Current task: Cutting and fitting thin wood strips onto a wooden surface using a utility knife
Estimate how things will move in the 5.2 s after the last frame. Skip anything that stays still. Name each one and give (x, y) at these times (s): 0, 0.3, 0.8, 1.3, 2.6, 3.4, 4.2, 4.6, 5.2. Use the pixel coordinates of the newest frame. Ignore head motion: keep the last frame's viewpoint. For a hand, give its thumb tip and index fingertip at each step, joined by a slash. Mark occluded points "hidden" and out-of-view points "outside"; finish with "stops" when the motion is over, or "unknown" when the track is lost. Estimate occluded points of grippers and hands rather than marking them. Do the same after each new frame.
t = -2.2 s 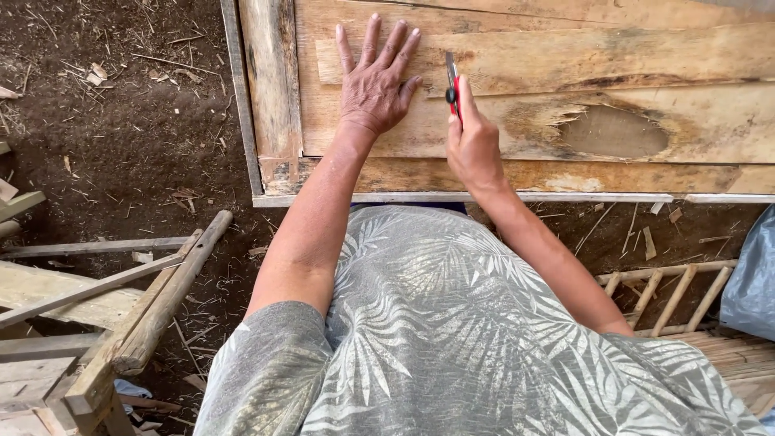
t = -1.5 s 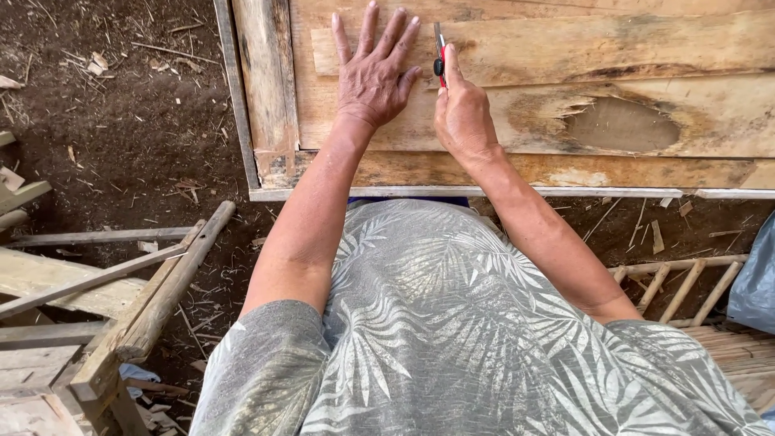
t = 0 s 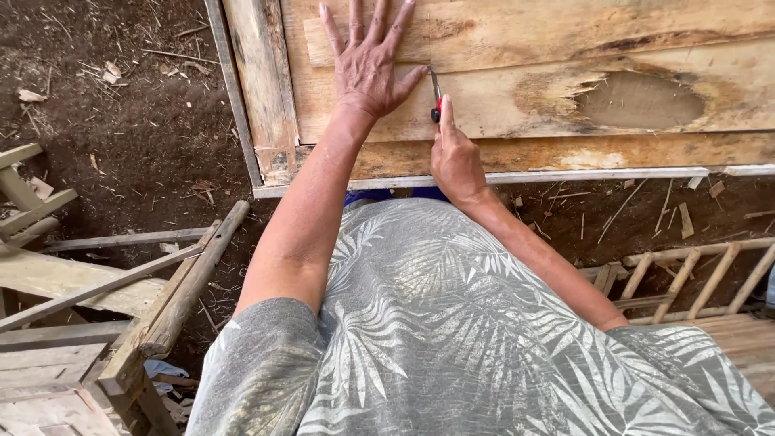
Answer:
red utility knife: (437, 102) (439, 109) (444, 44) (437, 41) (524, 58) (528, 23) (479, 34) (484, 17) (465, 26)
long wide wood strip with dark streak: (575, 29) (575, 29) (575, 29) (575, 29) (575, 29) (650, 51) (646, 52) (669, 32) (642, 40)
short wood offcut: hidden hidden hidden hidden hidden hidden (416, 93) outside outside
left hand: (427, 70)/outside (432, 67)/outside (415, 47)/outside (424, 55)/outside (413, 58)/(406, 12) (460, 87)/(439, 93) (422, 113)/(427, 103) outside outside
right hand: (436, 134)/(449, 98) (440, 142)/(451, 105) (447, 75)/(454, 31) (441, 70)/(448, 26) (507, 81)/(518, 72) (519, 35)/(535, 18) (480, 53)/(496, 47) (481, 34)/(488, 25) (467, 44)/(471, 29)

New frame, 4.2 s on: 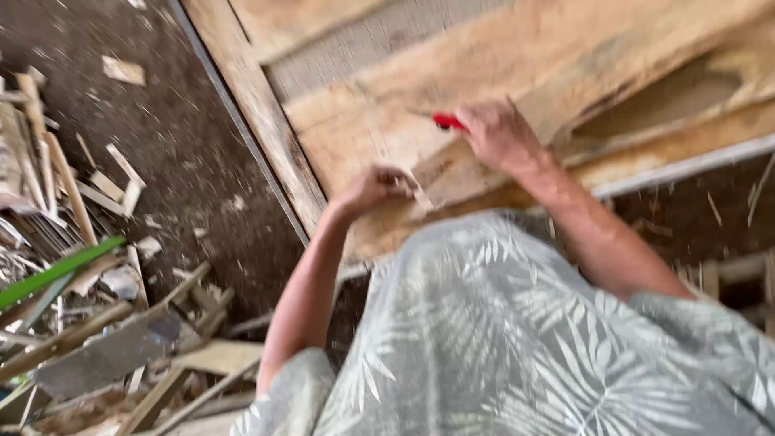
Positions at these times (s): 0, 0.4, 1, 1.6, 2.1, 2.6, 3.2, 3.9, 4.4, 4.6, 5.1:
red utility knife: (446, 121) (444, 110) (440, 113) (439, 76) (488, 41) outside outside outside outside outside outside
long wide wood strip with dark streak: (618, 67) (637, 42) (623, 53) (627, 10) (615, 7) (552, 37) stops
short wood offcut: (406, 185) (337, 110) outside hidden hidden hidden hidden hidden hidden hidden hidden
narrow wood strip: (327, 24) (327, 24) (327, 24) (327, 24) (327, 24) (327, 24) outside (487, 10) outside outside outside
left hand: (414, 198)/(418, 188) (284, 75)/(290, 72) outside (375, 112)/(387, 104) (361, 138)/(364, 140) (309, 62)/(297, 23) (294, 38)/(299, 26) (441, 88)/(412, 56) (450, 60)/(405, 33) (450, 64)/(406, 40) (440, 56)/(401, 31)
right hand: (452, 134)/(464, 124) (445, 123)/(450, 112) (446, 124)/(445, 113) (434, 90)/(437, 74) (488, 55)/(487, 37) outside outside (496, 19)/(497, 4) outside outside outside

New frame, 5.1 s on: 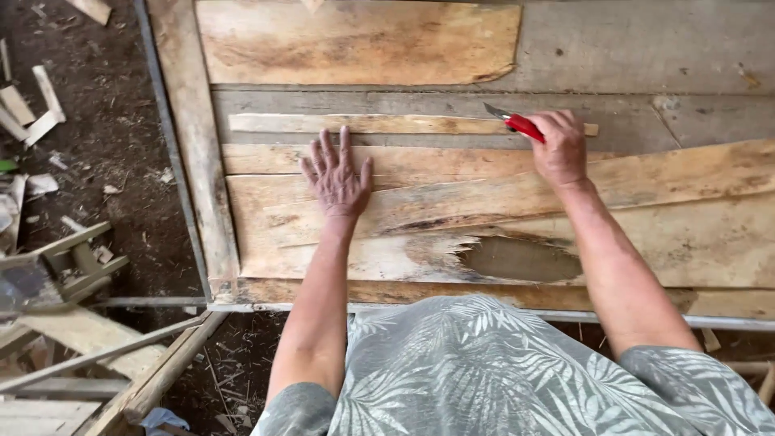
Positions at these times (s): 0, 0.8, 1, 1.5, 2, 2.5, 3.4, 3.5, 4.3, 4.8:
red utility knife: (521, 125) (255, 109) (244, 109) (242, 112) (378, 108) (411, 123) (415, 111) (419, 109) (445, 112) (488, 133)
left hand: (371, 161)/(344, 127) (375, 164)/(351, 134) (371, 166)/(349, 136) (366, 164)/(345, 132) (365, 150)/(334, 122) (370, 153)/(330, 126) (371, 153)/(334, 125) (370, 153)/(333, 125) (372, 152)/(334, 126) (307, 204)/(266, 196)
right hand: (521, 133)/(523, 122) (272, 118)/(255, 104) (260, 115)/(243, 104) (259, 120)/(240, 105) (382, 122)/(378, 107) (423, 132)/(415, 119) (420, 119)/(417, 104) (423, 118)/(421, 105) (448, 120)/(449, 109) (488, 136)/(499, 129)

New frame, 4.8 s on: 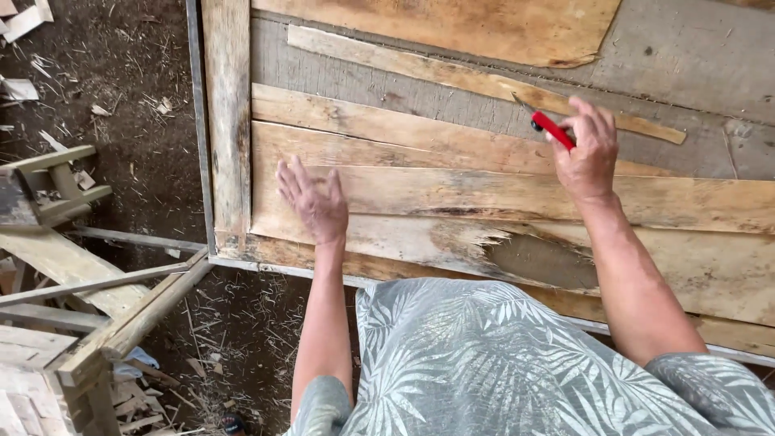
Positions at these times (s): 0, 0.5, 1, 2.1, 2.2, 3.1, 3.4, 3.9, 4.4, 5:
red utility knife: (550, 128) (542, 110) (640, 89) (596, 136) (605, 113) (572, 80) (561, 83) (552, 83) (541, 87) (532, 82)
long wide wood strip with dark streak: (539, 196) (551, 200) (554, 204) (517, 155) (517, 127) (499, 109) (489, 107) (487, 108) (479, 110) (498, 105)
narrow wood strip: (490, 85) (497, 88) (527, 44) outside stops
left hand: (336, 170)/(294, 153) (337, 179)/(285, 168) (332, 183)/(294, 182) (280, 120)/(273, 107) (282, 99)/(267, 80) (304, 101)/(282, 78) (303, 99)/(279, 79) (303, 90)/(276, 80) (302, 88)/(271, 81) (301, 87)/(269, 79)
right hand: (547, 132)/(564, 127) (549, 115)/(559, 111) (626, 97)/(639, 88) (580, 144)/(593, 138) (588, 123)/(598, 118) (563, 97)/(566, 83) (549, 95)/(559, 79) (543, 91)/(551, 76) (537, 89)/(542, 79) (553, 82)/(541, 73)

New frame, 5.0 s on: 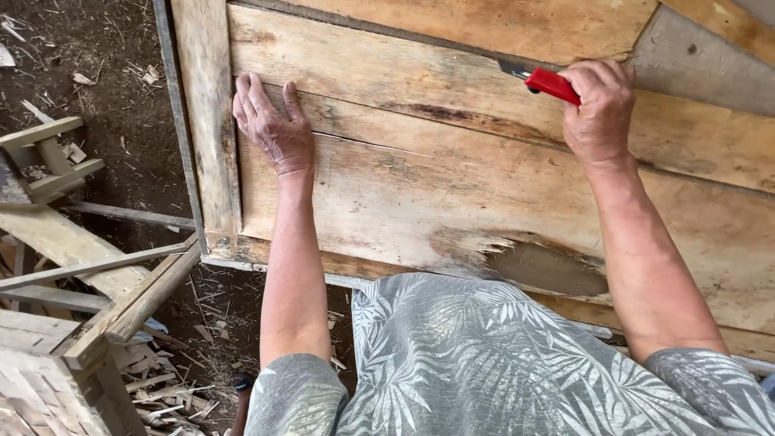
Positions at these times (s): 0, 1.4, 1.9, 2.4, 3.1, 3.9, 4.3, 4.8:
red utility knife: (549, 82) (349, 94) (349, 97) (351, 102) (399, 72) (403, 86) (434, 67) (446, 45)
long wide wood strip with dark streak: (509, 97) (467, 97) (465, 99) (473, 94) (516, 109) (519, 109) (552, 118) (575, 128)
left hand: (287, 83)/(251, 74) (272, 129)/(236, 118) (273, 128)/(245, 113) (292, 117)/(263, 102) (307, 115)/(284, 93) stops
right hand: (573, 83)/(560, 73) (361, 110)/(357, 98) (357, 115)/(363, 108) (357, 118)/(368, 107) (406, 73)/(409, 70) (400, 90)/(412, 80) (439, 79)/(440, 70) (453, 65)/(439, 56)

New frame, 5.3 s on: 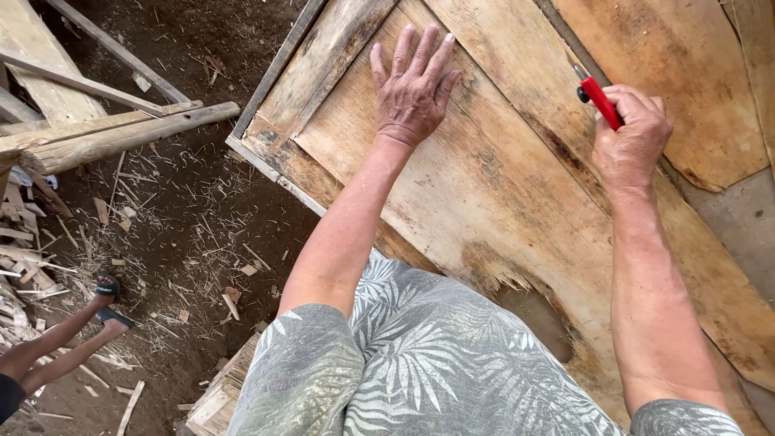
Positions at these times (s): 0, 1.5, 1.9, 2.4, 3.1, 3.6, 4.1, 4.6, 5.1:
red utility knife: (598, 99) (541, 110) (556, 76) (579, 41) (537, 77) (535, 80) (537, 86) (528, 123) (527, 123)
long wide wood strip with dark streak: (666, 224) (634, 189) (637, 184) (635, 176) (633, 200) stops
left hand: (457, 70)/(451, 37) (457, 71)/(452, 32) (453, 66)/(449, 28) (451, 67)/(449, 28) (461, 60)/(455, 23) (487, 46)/outside (493, 48)/(477, 9) (498, 47)/outside (496, 44)/outside
right hand: (607, 106)/(596, 98) (536, 105)/(543, 91) (558, 81)/(560, 65) (567, 71)/(565, 58) (555, 94)/(556, 68) (554, 99)/(552, 69) (547, 93)/(548, 69) (552, 129)/(548, 101) (552, 132)/(551, 109)

